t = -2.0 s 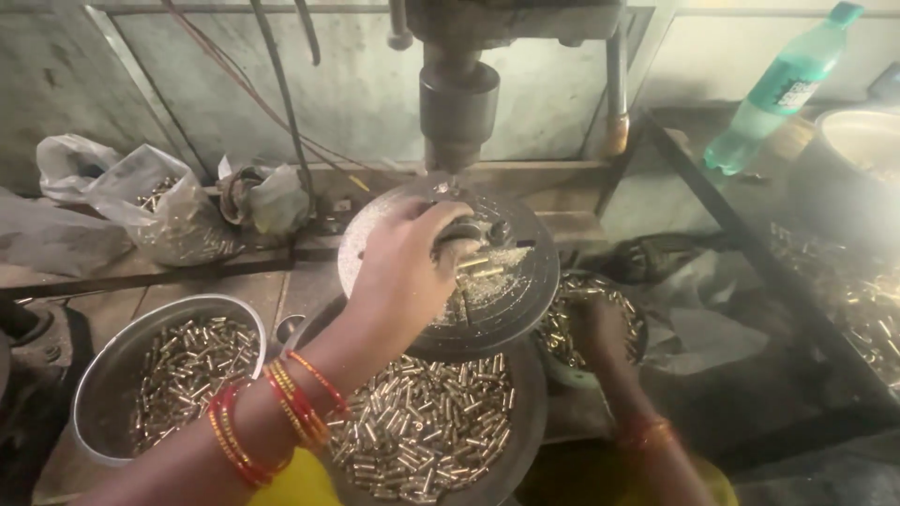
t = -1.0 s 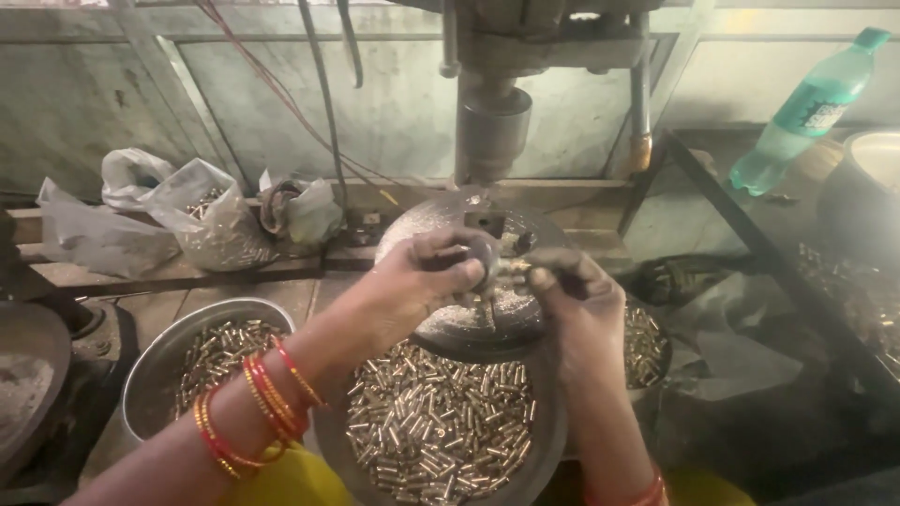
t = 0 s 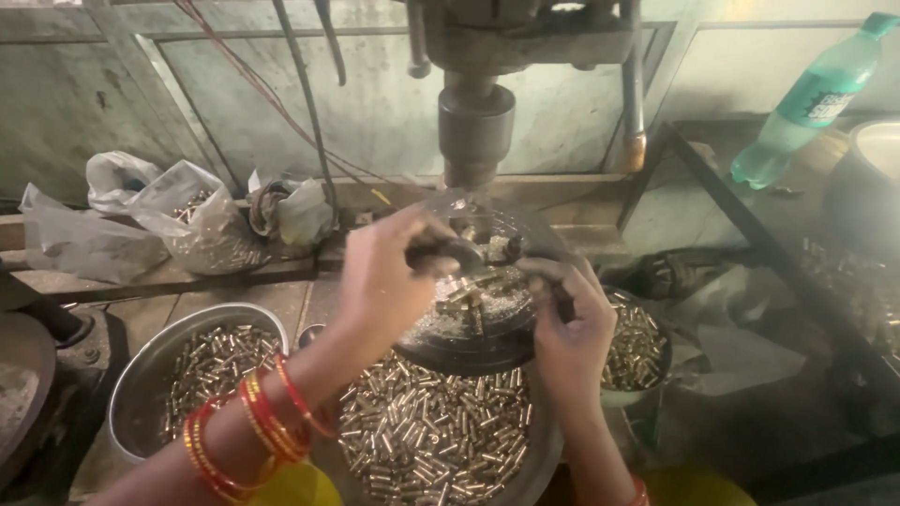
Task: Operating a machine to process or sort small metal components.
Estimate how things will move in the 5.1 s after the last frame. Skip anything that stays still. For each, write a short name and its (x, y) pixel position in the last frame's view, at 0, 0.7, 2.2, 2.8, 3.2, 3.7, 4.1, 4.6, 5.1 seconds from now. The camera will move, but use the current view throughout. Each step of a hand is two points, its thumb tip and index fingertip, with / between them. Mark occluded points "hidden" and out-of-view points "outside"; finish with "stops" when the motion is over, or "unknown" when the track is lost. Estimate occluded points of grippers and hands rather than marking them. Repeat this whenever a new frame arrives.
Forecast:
dark round-ended metal holder: (454, 256) (467, 246) (446, 271) (459, 277) (459, 263) (422, 300) (428, 297) (443, 274) (467, 260)
small brass pin: hidden hidden (600, 270) (490, 278) hidden hidden hidden hidden hidden
left hand: (445, 260)/(456, 243) (463, 250)/(434, 173) (452, 287)/(468, 256) (453, 277)/(468, 279) (442, 262)/(446, 239) (442, 277)/(442, 253) (426, 310)/(441, 291) (437, 281)/(443, 259) (453, 264)/(431, 225)
right hand: (530, 279)/(521, 260) (604, 117)/(646, 61) (612, 279)/(608, 268) (510, 279)/(504, 261) (515, 274)/(510, 250) (519, 281)/(508, 260) stops

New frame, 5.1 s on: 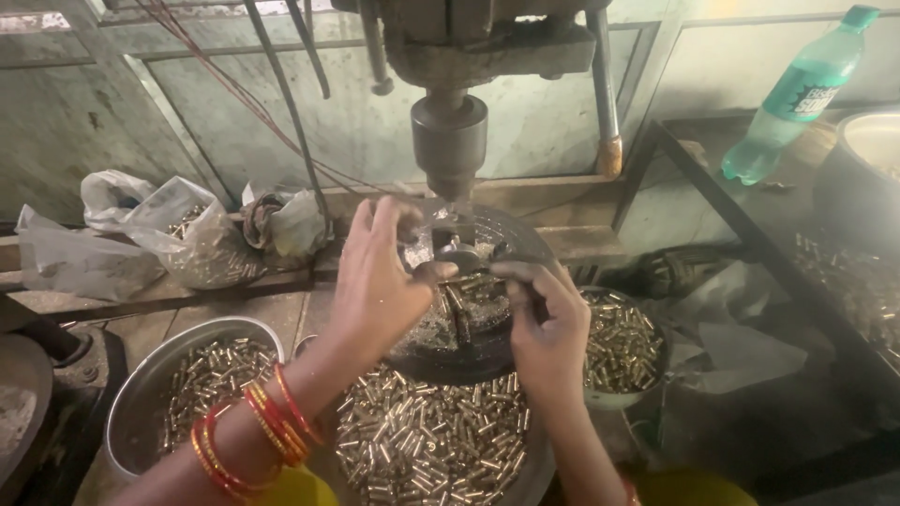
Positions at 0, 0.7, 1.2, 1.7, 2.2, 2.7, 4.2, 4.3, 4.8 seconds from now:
dark round-ended metal holder: (458, 263) (457, 267) (459, 250) (446, 270) (465, 279) (451, 282) (468, 257) (469, 259) (465, 269)
small brass pin: hidden hidden hidden hidden (558, 285) (496, 276) hidden hidden hidden
left hand: (445, 266)/(421, 229) (448, 271)/(426, 198) (453, 265)/(457, 233) (461, 285)/(463, 255) (468, 288)/(481, 258) (452, 288)/(479, 262) (464, 268)/(466, 237) (463, 268)/(462, 232) (447, 269)/(418, 185)
right hand: (512, 283)/(498, 266) (575, 38)/(583, 33) (571, 276)/(566, 282) (584, 319)/(582, 318) (573, 290)/(571, 273) (517, 273)/(517, 267) (495, 283)/(499, 266) (496, 285)/(497, 268) (594, 75)/(602, 25)

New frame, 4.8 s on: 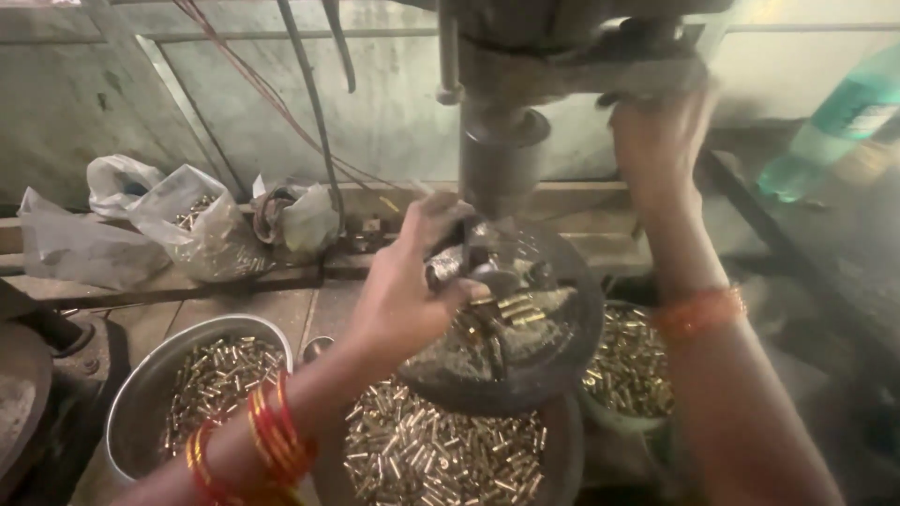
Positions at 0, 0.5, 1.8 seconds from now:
left hand: (473, 284)/(444, 193) (476, 282)/(448, 216) (487, 302)/(509, 276)
right hand: (639, 85)/(652, 33) (629, 112)/(627, 117) (535, 297)/(531, 278)

